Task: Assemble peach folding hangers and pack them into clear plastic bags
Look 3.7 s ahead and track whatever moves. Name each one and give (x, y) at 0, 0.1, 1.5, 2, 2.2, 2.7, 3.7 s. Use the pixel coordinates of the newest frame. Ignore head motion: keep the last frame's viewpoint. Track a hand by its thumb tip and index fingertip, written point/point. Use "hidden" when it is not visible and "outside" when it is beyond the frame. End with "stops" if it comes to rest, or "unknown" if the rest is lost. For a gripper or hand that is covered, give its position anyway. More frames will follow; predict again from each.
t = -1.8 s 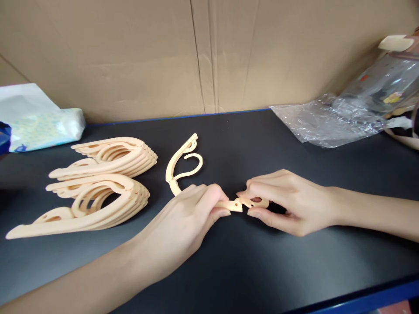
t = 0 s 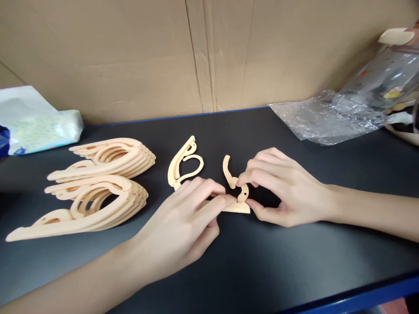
peach folding hanger: (182, 176) (182, 176) (216, 184) (222, 184) (224, 186) (232, 190) (230, 194)
left hand: (212, 210)/(236, 203) (211, 208)/(237, 203) (215, 191)/(209, 162) (196, 190)/(220, 165) (197, 188)/(223, 170) (228, 208)/(217, 162) (228, 216)/(226, 167)
right hand: (250, 196)/(245, 193) (249, 195)/(243, 191) (252, 183)/(230, 174) (249, 174)/(239, 162) (249, 171)/(241, 160) (238, 196)/(235, 171) (241, 215)/(227, 173)

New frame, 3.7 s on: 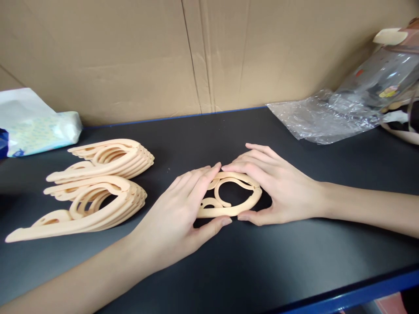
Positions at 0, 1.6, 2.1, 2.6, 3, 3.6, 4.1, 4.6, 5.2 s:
peach folding hanger: (228, 194) hidden hidden (70, 202) stops
clear plastic bag: (322, 119) (322, 119) (322, 119) (322, 119) (322, 119) (322, 119) (331, 116) (287, 133) (246, 168)
right hand: (238, 215)/(224, 173) (242, 200)/(235, 187) (241, 199)/(233, 187) (241, 190)/(235, 179) (241, 180)/(232, 169) (250, 151)/(248, 139) (283, 121)/(290, 135) (264, 145)/(250, 135) (273, 137)/(273, 142)

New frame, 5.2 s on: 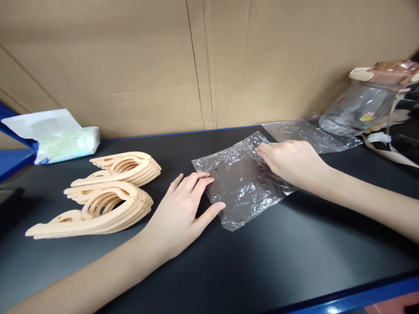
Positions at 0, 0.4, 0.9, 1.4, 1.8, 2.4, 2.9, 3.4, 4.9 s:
peach folding hanger: (94, 202) (94, 202) (94, 202) (94, 202) (94, 202) (94, 202) (94, 202) (94, 202) (184, 187)
stack of peach folding hangers: (99, 210) (99, 210) (99, 210) (99, 210) (99, 210) (99, 210) (99, 210) (99, 210) (185, 193)
clear plastic bag: (244, 181) (249, 186) (260, 216) (252, 215) (247, 211) (239, 200) (244, 208) (257, 230) (306, 259)
left hand: (223, 204)/(215, 183) (223, 228)/(214, 179) (205, 248)/(213, 192) (207, 242)/(210, 186) (207, 238)/(207, 184) (206, 231)/(204, 182) (208, 233)/(205, 184) (214, 250)/(213, 195) outside/(256, 287)
right hand: (267, 153)/(268, 158) (273, 154)/(276, 158) (270, 207)/(257, 203) (251, 245)/(217, 201) (246, 233)/(218, 192) (271, 145)/(259, 156) (242, 158)/(231, 153) (111, 226)/(111, 201) (211, 193)/(209, 189)

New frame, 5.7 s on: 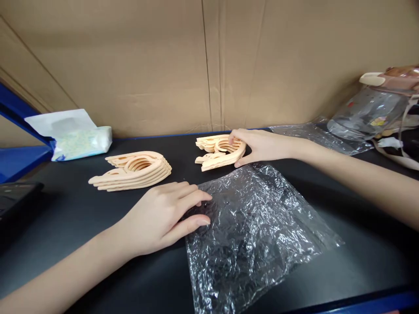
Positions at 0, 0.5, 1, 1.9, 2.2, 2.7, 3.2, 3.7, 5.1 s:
peach folding hanger: (221, 147) (220, 144) (218, 144) (222, 146) (220, 146) (221, 145) (222, 145) (226, 137) (261, 189)
clear plastic bag: (252, 231) (254, 230) (251, 231) (251, 231) (251, 231) (251, 231) (243, 228) (237, 220) (243, 231)
left hand: (209, 218)/(210, 203) (210, 218)/(212, 205) (205, 191)/(207, 177) (208, 203)/(215, 185) (208, 204)/(214, 185) (208, 204)/(214, 185) (202, 196)/(213, 180) (202, 192)/(210, 178) (211, 218)/(214, 175)
right hand: (235, 166)/(229, 147) (228, 164)/(224, 137) (223, 167)/(224, 137) (225, 163)/(221, 129) (221, 163)/(223, 131) (219, 158)/(221, 130) (220, 159)/(222, 129) (226, 152)/(222, 119) (276, 204)/(260, 164)

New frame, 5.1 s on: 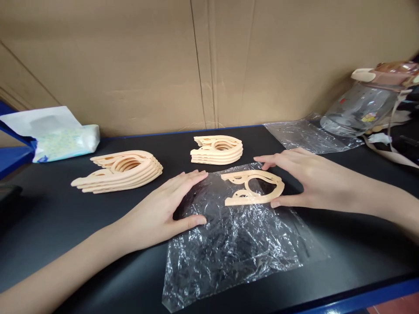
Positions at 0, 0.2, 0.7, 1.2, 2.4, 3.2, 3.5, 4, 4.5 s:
peach folding hanger: (254, 188) (250, 188) (230, 190) (216, 191) (209, 191) stops
clear plastic bag: (236, 231) (236, 231) (235, 230) (233, 229) (234, 231) (232, 231) (231, 229) stops
peach folding hanger: (218, 145) (218, 145) (218, 145) (218, 145) (216, 145) (271, 149) (297, 189) (260, 220) (253, 226)
left hand: (203, 219)/(206, 175) (204, 220)/(207, 173) (205, 218)/(206, 173) (205, 217)/(206, 174) (194, 218)/(198, 172) (191, 228)/(197, 172) (194, 241)/(208, 182) (192, 255)/(205, 182) (195, 285)/(208, 194)
right hand: (269, 202)/(253, 162) (269, 198)/(253, 164) (255, 194)/(247, 167) (253, 192)/(243, 173) (231, 158)/(227, 132) (274, 162)/(261, 127) (306, 202)/(278, 163) (280, 240)/(250, 191) (284, 228)/(261, 194)

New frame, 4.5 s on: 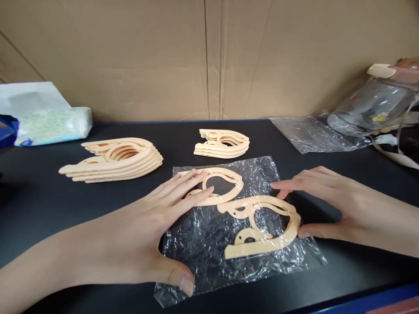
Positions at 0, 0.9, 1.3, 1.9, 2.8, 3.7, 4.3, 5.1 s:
clear plastic bag: (232, 227) (232, 227) (232, 227) (234, 227) (237, 226) (236, 224) (238, 222) (242, 215)
peach folding hanger: (262, 225) (230, 233) (219, 235) stops
peach folding hanger: (223, 140) (223, 140) (223, 140) (223, 140) (234, 136) (285, 183) (261, 177) (235, 179)
left hand: (198, 284)/(212, 189) (196, 270)/(211, 191) (197, 273)/(213, 192) unknown
right hand: (293, 227)/(270, 191) (297, 248)/(271, 203) (300, 253)/(267, 209) (270, 154)/(258, 134) (232, 156)/(227, 107) (287, 205)/(262, 150) (260, 198)/(248, 142) (264, 188)/(256, 142)

